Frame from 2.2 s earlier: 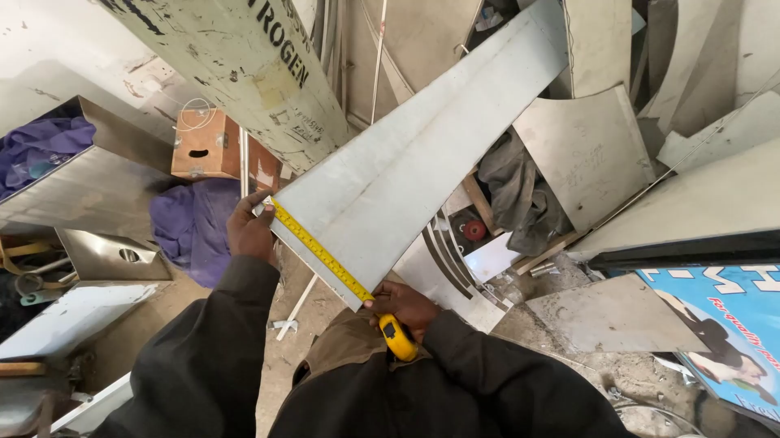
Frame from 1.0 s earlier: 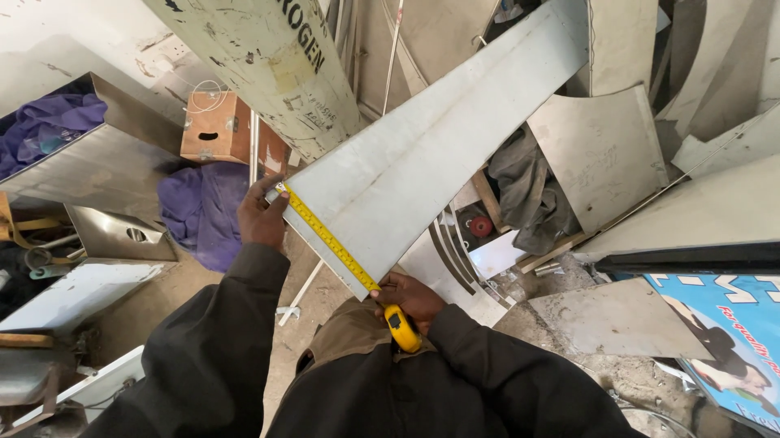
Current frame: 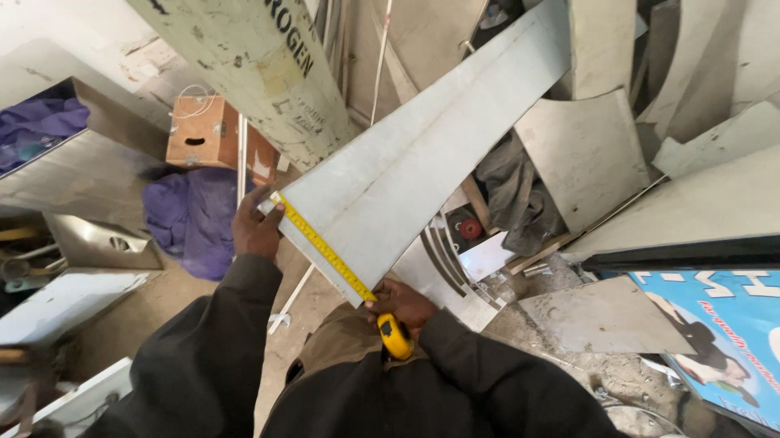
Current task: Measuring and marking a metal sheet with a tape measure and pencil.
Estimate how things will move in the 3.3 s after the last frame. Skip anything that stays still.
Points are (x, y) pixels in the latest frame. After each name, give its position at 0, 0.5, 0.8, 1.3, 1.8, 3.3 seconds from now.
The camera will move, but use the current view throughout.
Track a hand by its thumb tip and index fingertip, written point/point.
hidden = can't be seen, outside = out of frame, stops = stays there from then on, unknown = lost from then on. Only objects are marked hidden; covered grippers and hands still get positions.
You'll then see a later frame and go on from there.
long metal sheet: (423, 155) (418, 158) (412, 161) (387, 177) (323, 218) (470, 278)
yellow tape measure: (394, 336) (397, 338) (399, 342) (419, 357) (445, 354) outside
left hand: (282, 205)/(267, 186) (294, 209)/(290, 206) (311, 212)/(308, 207) (259, 220)/(262, 217) (192, 282)/(189, 245) outside
right hand: (361, 304)/(368, 296) (369, 306)/(370, 297) (371, 305)/(374, 298) (387, 322)/(374, 323) (440, 290)/(418, 290) outside

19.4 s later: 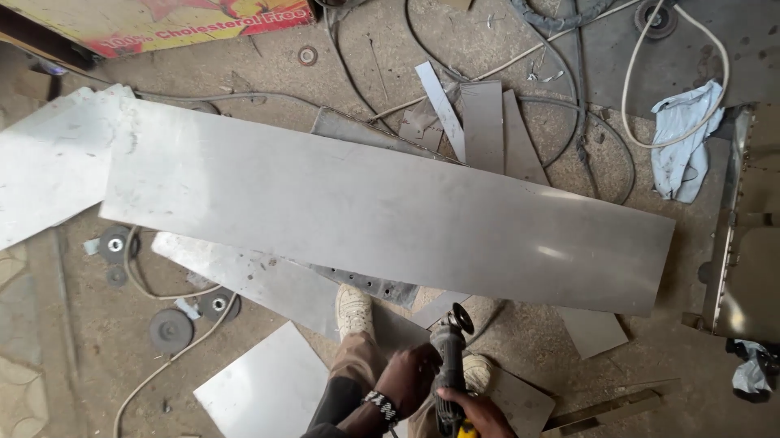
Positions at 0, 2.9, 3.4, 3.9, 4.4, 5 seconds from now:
yellow tape measure: hidden (330, 155) (352, 150) (379, 208) (347, 216) (447, 232)
blue pencil with red end: hidden hidden hidden outside outside (465, 230)
angle grinder: (450, 365) (462, 313) stops
left hand: (427, 363)/(442, 366) (327, 98)/(339, 125) (352, 98)/(363, 126) (374, 158)/(393, 174) (339, 168)/(368, 187) (459, 251)/(480, 234)

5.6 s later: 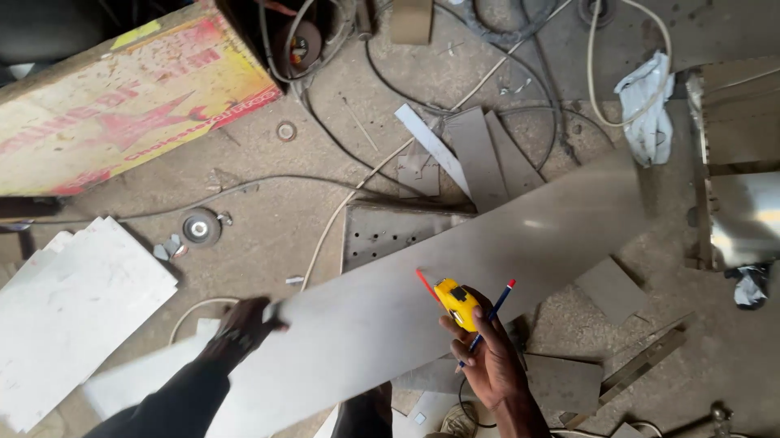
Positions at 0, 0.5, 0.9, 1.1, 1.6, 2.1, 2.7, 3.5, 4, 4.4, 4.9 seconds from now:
long metal sheet: (408, 310) (363, 263) (372, 257) (389, 262) (411, 316) (480, 319) (508, 299) (540, 275) (548, 278) stops
yellow tape measure: (458, 303) (462, 260) (448, 263) (481, 263) (510, 265) (516, 257) (525, 206) (515, 202) (513, 204) (537, 240) (589, 320)
blue pencil with red end: (486, 324) (483, 254) (458, 251) (499, 257) (528, 264) (534, 259) (550, 200) (550, 200) (554, 204) (582, 233) (610, 334)
left hand: (288, 324)/(275, 315) (185, 367)/(162, 361) (335, 227)/(316, 226) (341, 230)/(329, 240) (319, 299)/(303, 312) (446, 225)/(425, 194) (490, 178)/(486, 176) (498, 180)/(501, 170) (494, 180)/(485, 175) (498, 182)/(492, 179) (499, 193)/(496, 187)
right hand: (477, 310)/(467, 288) (452, 268)/(472, 241) (428, 276)/(463, 255) (456, 269)/(488, 264) (491, 276)/(521, 257) (498, 268)/(525, 244) (522, 210)/(526, 194) (529, 210)/(530, 194) (531, 216)/(536, 195) (563, 236)/(562, 228) (593, 338)/(595, 320)

